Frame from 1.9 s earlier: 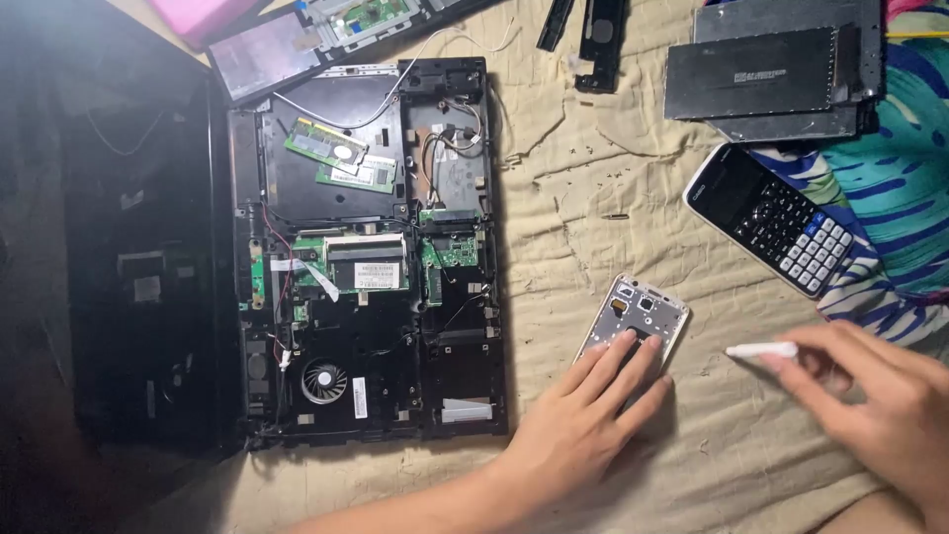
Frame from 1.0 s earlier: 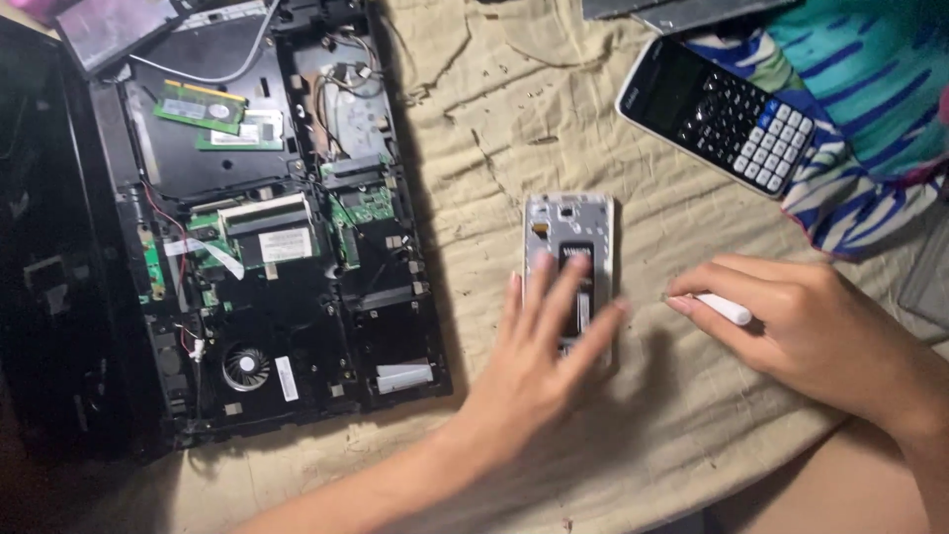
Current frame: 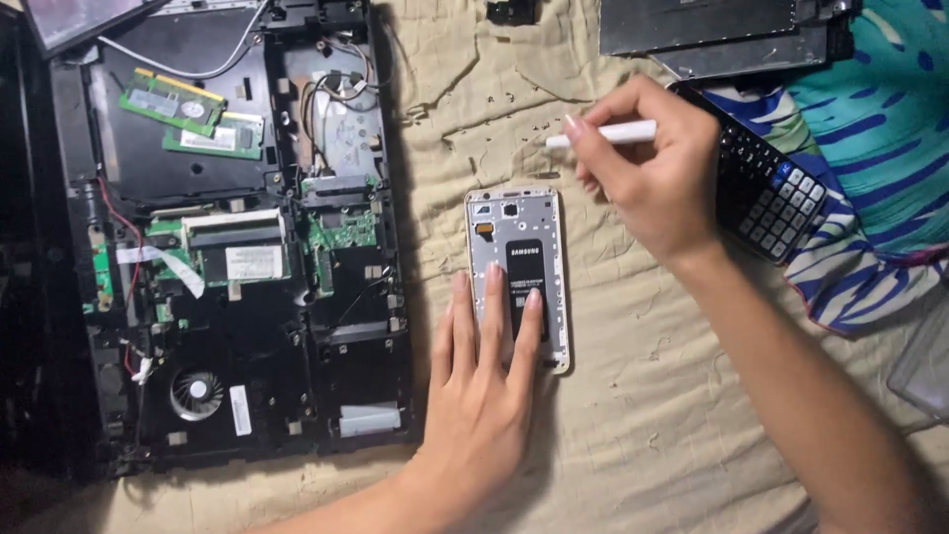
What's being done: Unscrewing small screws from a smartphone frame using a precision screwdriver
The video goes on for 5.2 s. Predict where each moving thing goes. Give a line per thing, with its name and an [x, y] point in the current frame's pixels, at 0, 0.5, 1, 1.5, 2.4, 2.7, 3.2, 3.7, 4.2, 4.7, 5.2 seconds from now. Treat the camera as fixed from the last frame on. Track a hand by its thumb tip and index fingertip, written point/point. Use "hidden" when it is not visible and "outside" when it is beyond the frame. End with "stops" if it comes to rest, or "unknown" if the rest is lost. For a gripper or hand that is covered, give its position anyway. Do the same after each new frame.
white precision screwdriver: [605, 135] [595, 149] [591, 141] [594, 140] [647, 214] [644, 252] [621, 283] [607, 288] [605, 285] [602, 289] [600, 293]
left hand: [548, 371]/[534, 298] [562, 384]/[536, 298] [560, 383]/[535, 298] [562, 383]/[536, 298] [562, 376]/[564, 308] stops
right hand: [573, 121]/[581, 134] [565, 131]/[579, 145] [565, 121]/[580, 134] [567, 122]/[580, 133] [610, 214]/[629, 195] [614, 254]/[627, 230] [601, 280]/[606, 271] [593, 280]/[592, 279] [592, 277]/[588, 274] [593, 280]/[586, 278] [591, 282]/[585, 281]

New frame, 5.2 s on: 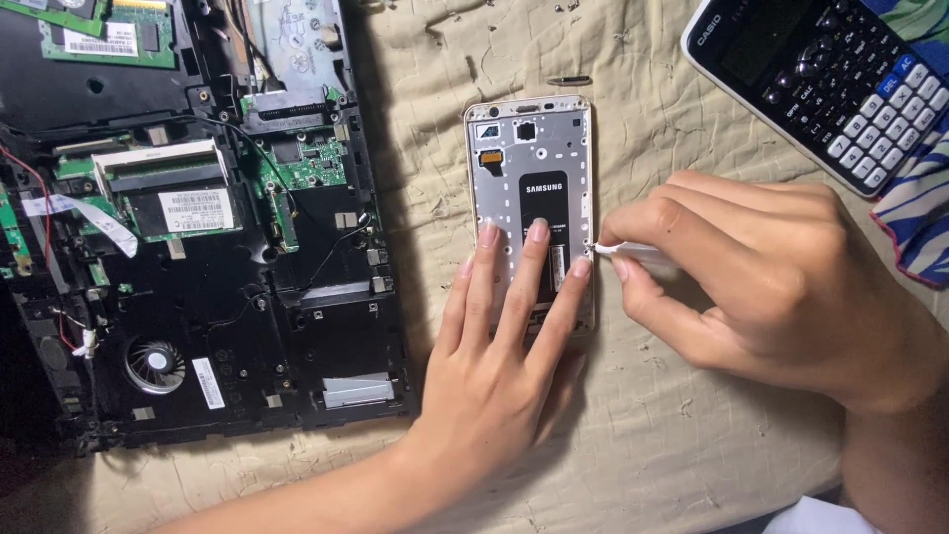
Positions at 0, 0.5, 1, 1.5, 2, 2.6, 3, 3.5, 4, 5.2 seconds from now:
white precision screwdriver: [641, 252] [629, 253] [612, 244] [612, 244] [641, 344] [615, 402] [617, 399] [614, 392] [596, 387] [584, 375]
left hand: [581, 346]/[586, 264] [584, 346]/[584, 265] [584, 345]/[586, 264] [586, 344]/[584, 265] [560, 384]/[566, 331] [573, 394]/[571, 377] [564, 379]/[563, 383] [563, 374]/[566, 368] [536, 347]/[558, 362] [538, 335]/[565, 347]
right hand: [628, 236]/[622, 236] [623, 238]/[620, 249] [628, 243]/[634, 256] [624, 242]/[630, 255] [619, 346]/[642, 353] [601, 423]/[614, 422] [609, 411]/[632, 418] [604, 390]/[628, 408] [585, 394]/[602, 393] [582, 393]/[579, 369]

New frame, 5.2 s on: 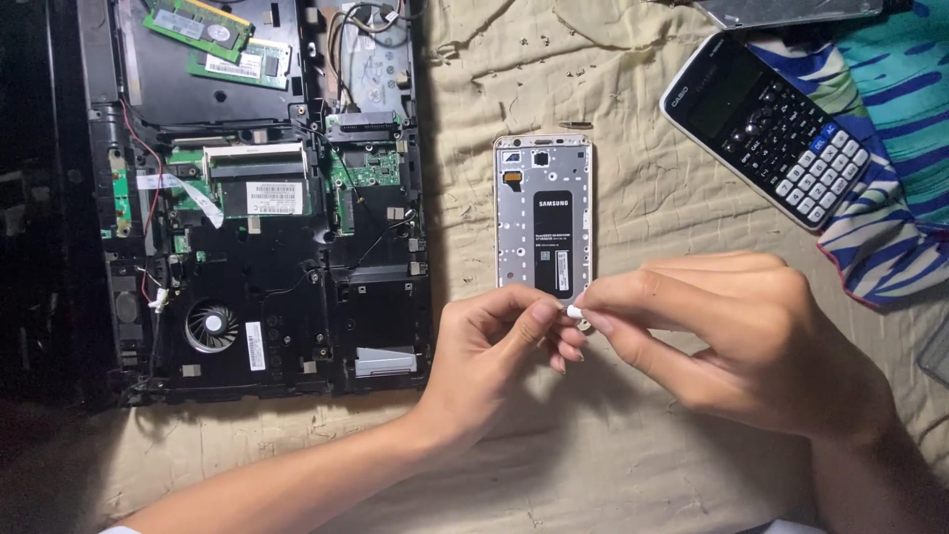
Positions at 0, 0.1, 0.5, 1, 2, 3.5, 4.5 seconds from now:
white precision screwdriver: [590, 314] [591, 315] [595, 317] [583, 312] [650, 253] [645, 254] [613, 252]
left hand: [550, 305]/[572, 323] [547, 305]/[571, 325] [548, 308]/[569, 332] [544, 305]/[567, 324] [589, 353]/[614, 294] [558, 349]/[610, 297] [564, 349]/[609, 296]
right hand: [588, 329]/[586, 310] [592, 327]/[590, 312] [600, 326]/[593, 312] [584, 322]/[579, 310] [623, 261]/[599, 202] [611, 261]/[600, 211] [616, 258]/[610, 243]

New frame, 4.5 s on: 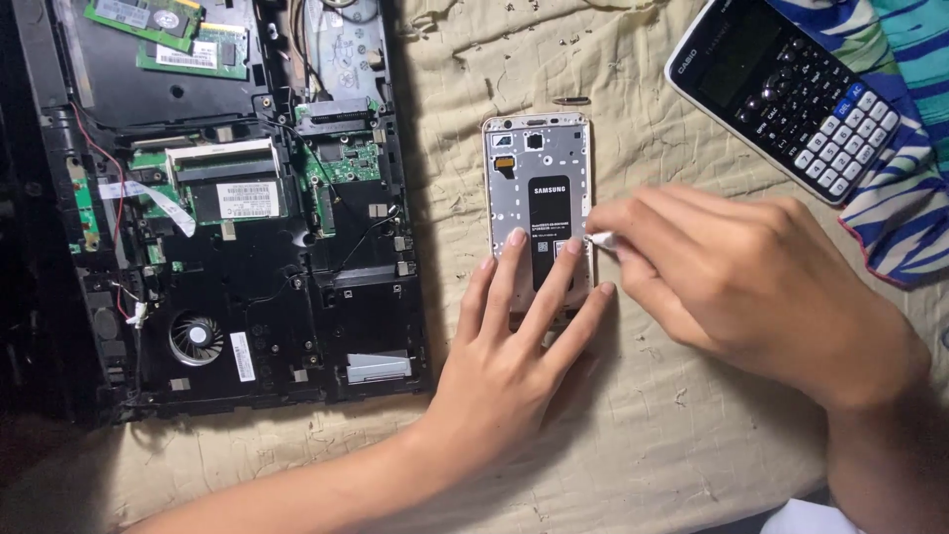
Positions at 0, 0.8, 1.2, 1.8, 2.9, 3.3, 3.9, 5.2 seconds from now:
white precision screwdriver: [611, 240] [618, 235] [619, 248] [620, 245] [612, 243] [630, 247] [616, 240] [633, 240]
left hand: [562, 341]/[608, 285] [582, 355]/[610, 284] [576, 348]/[609, 288] [589, 357]/[610, 287] [571, 343]/[601, 286] [590, 352]/[606, 285] stops
right hand: [614, 246]/[607, 230] [606, 240]/[620, 239] [615, 274]/[603, 249] [619, 260]/[622, 241] [594, 263]/[599, 231] [610, 253]/[608, 221] [618, 256]/[612, 232] [619, 236]/[599, 223]

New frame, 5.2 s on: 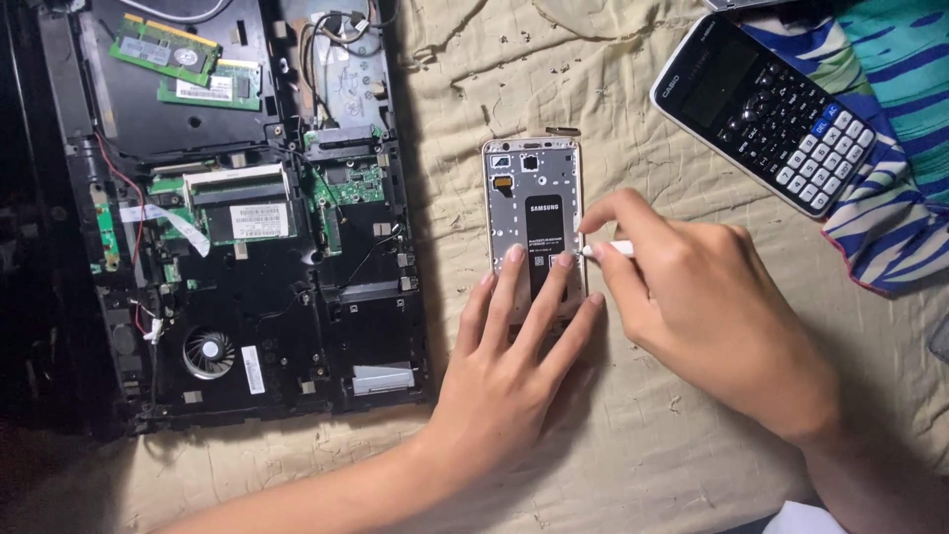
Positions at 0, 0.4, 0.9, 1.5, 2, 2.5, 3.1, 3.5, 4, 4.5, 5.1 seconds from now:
white precision screwdriver: [620, 249] [617, 253] [621, 243] [592, 94] [569, 100] [572, 100] [653, 328] [643, 327] [657, 318] [663, 314] [665, 334]
left hand: [586, 362]/[596, 296] [566, 359]/[594, 295] [590, 363]/[596, 295] [588, 361]/[601, 298] [595, 359]/[600, 297] [588, 364]/[598, 298] [572, 357]/[563, 323] [580, 352]/[573, 348] [574, 357]/[547, 376] [578, 346]/[573, 349] [585, 345]/[587, 342]
right hand: [606, 246]/[588, 234] [602, 259]/[597, 235] [594, 239]/[581, 227] [586, 102]/[574, 84] [558, 104]/[547, 92] [567, 102]/[556, 88] [662, 326]/[634, 328] [644, 330]/[622, 330] [662, 321]/[636, 312] [659, 325]/[641, 308] [660, 344]/[638, 331]

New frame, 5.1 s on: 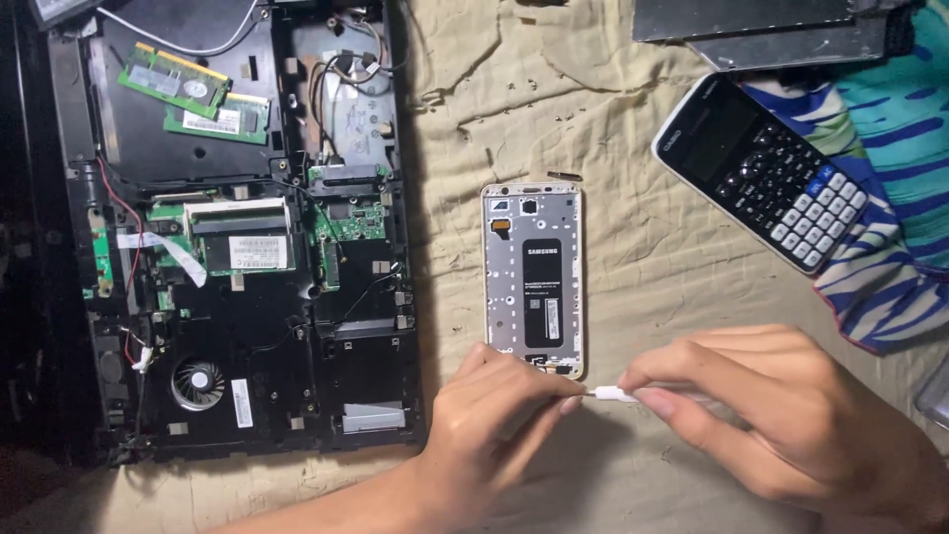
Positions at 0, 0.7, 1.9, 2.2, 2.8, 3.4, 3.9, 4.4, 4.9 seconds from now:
white precision screwdriver: [652, 395] [635, 400] [625, 413] [640, 422] [740, 332] [632, 256] [619, 254] [619, 254] [637, 248]
left hand: [573, 398]/[576, 394] [577, 398]/[577, 395] [582, 416]/[580, 410] [599, 446]/[582, 395] [574, 426]/[597, 398] [576, 394]/[600, 349] stops
right hand: [648, 404]/[626, 389] [644, 415]/[629, 399] [630, 424]/[613, 410] [639, 437]/[626, 425] [668, 335]/[692, 303] [620, 268]/[612, 246] [602, 265]/[598, 243] [606, 266]/[605, 246] [595, 258]/[603, 242]

